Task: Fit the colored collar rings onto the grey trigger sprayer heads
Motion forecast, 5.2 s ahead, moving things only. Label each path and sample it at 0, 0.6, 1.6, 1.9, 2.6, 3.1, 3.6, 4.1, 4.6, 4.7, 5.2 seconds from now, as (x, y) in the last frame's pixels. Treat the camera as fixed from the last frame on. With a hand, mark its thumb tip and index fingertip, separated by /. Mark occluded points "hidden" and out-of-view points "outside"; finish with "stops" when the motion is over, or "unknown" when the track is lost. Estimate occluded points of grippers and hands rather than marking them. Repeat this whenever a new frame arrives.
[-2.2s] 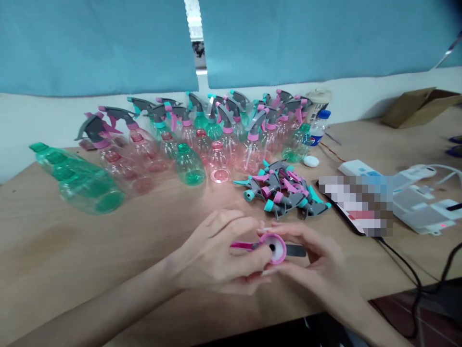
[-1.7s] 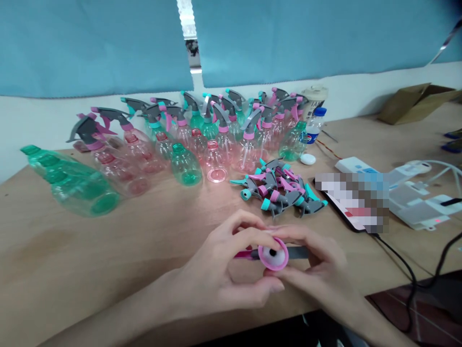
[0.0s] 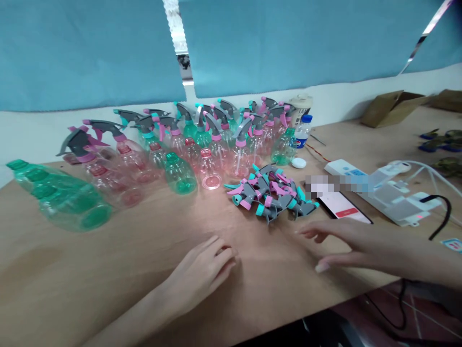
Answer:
pile of pink and teal sprayer heads: (271, 194) (261, 190) (258, 191) (257, 191) (262, 199) (274, 210) (272, 213) (271, 211) (268, 208) (266, 207) (271, 205)
grey sprayer head with pink collar: hidden hidden hidden hidden (263, 218) (276, 237) (272, 245) (264, 246) (263, 246) (263, 249) (256, 266)
left hand: (232, 262)/(237, 264) (240, 221)/(246, 219) (250, 229)/(255, 215) (252, 225)/(257, 211) (261, 207)/(254, 188) (273, 231)/(266, 208) (269, 232)/(262, 207) (251, 224)/(251, 205) (268, 252)/(267, 223) (262, 265)/(261, 232) (244, 253)/(248, 244)
right hand: (321, 265)/(298, 235) (272, 208)/(274, 183) (268, 222)/(267, 195) (267, 220)/(266, 198) (255, 183)/(256, 167) (260, 178)/(263, 170) (257, 193)/(258, 185) (272, 199)/(268, 182) (276, 241)/(276, 207) (272, 235)/(269, 203) (256, 281)/(257, 241)

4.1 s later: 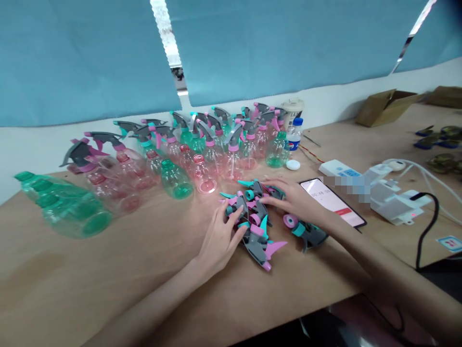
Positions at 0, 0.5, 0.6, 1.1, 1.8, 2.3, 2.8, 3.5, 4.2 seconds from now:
grey sprayer head with pink collar: (258, 249) (257, 249) (258, 252) (250, 269) (265, 214) hidden hidden hidden hidden
grey sprayer head with teal collar: hidden hidden hidden hidden (247, 252) (235, 256) (223, 246) (216, 242) (212, 236)
small white gasket: hidden hidden hidden hidden hidden hidden hidden (210, 249) (207, 239)
left hand: (244, 227)/(245, 208) (261, 255)/(259, 226) (255, 267)/(253, 235) (237, 256)/(241, 248) (225, 255)/(231, 256) (234, 272)/(234, 240) (214, 253)/(219, 245) (217, 254)/(210, 243) (212, 248)/(205, 233)
right hand: (264, 202)/(261, 185) (270, 243)/(269, 209) (265, 238)/(262, 207) (248, 284)/(250, 244) (286, 203)/(288, 190) (239, 252)/(237, 248) (223, 257)/(221, 248) (234, 237)/(227, 230) (212, 248)/(207, 233)

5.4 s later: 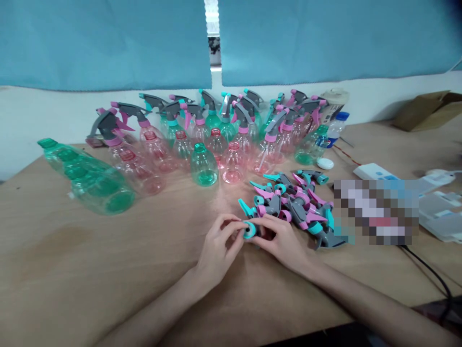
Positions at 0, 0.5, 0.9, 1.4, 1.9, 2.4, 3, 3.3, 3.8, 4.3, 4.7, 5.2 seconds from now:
small white gasket: (249, 230) (247, 236) (246, 238) (245, 237) (244, 238) (240, 231) (236, 223) (242, 228) (248, 232) stops
left hand: (242, 232)/(250, 230) (237, 236)/(244, 236) (236, 238)/(243, 239) (239, 241)/(244, 241) (243, 240)/(244, 241) (245, 232)/(240, 242) (235, 226)/(237, 225) (236, 230)/(244, 240) (241, 231)/(239, 235) (250, 247)/(254, 236) (252, 248)/(255, 241) (249, 247)/(256, 240)

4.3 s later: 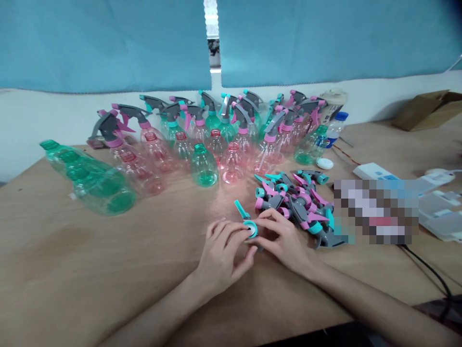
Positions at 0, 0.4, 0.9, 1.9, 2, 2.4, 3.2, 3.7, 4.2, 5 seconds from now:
grey sprayer head with teal collar: (249, 225) (249, 226) (249, 226) (249, 229) (249, 229) (248, 231) (224, 245) (176, 211) (177, 221) (176, 218)
small white gasket: (250, 229) (251, 231) (251, 231) (251, 235) (251, 235) (250, 237) (222, 255) (162, 224) hidden hidden
left hand: (250, 246)/(254, 236) (251, 247)/(255, 240) (249, 247)/(255, 240) (244, 243)/(249, 237) (246, 244)/(251, 236) (253, 251)/(258, 243) (227, 268)/(226, 242) (167, 232)/(165, 217) (172, 243)/(173, 227) (238, 236)/(242, 229)
right hand: (251, 238)/(247, 226) (253, 238)/(247, 227) (254, 239)/(248, 230) (254, 242)/(246, 229) (254, 242)/(246, 229) (254, 240)/(244, 230) (229, 270)/(219, 248) (241, 233)/(235, 224) (268, 211)/(270, 205) (265, 201)/(272, 191)

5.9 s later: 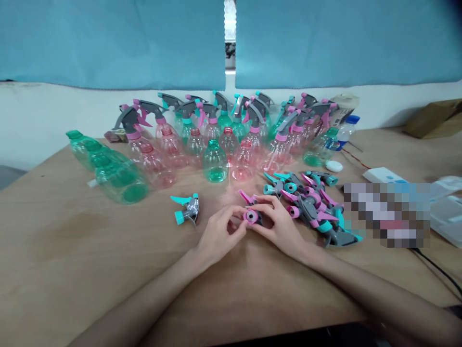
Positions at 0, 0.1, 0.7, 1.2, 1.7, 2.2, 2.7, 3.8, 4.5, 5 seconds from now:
left hand: (245, 222)/(249, 216) (246, 223)/(251, 218) (249, 226)/(256, 214) (251, 223)/(253, 220) (251, 222)/(253, 223) (249, 222)/(250, 225) (249, 220)/(250, 224) (247, 220)/(249, 225) (253, 220)/(248, 227) (244, 212)/(246, 211)

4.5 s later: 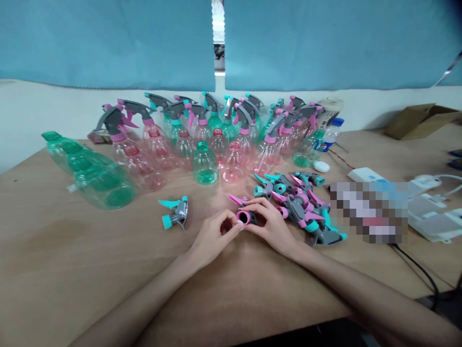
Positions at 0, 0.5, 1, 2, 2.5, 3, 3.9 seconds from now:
left hand: (243, 223)/(238, 230) (234, 215)/(236, 214) (236, 220)/(241, 220) (245, 238)/(250, 230) stops

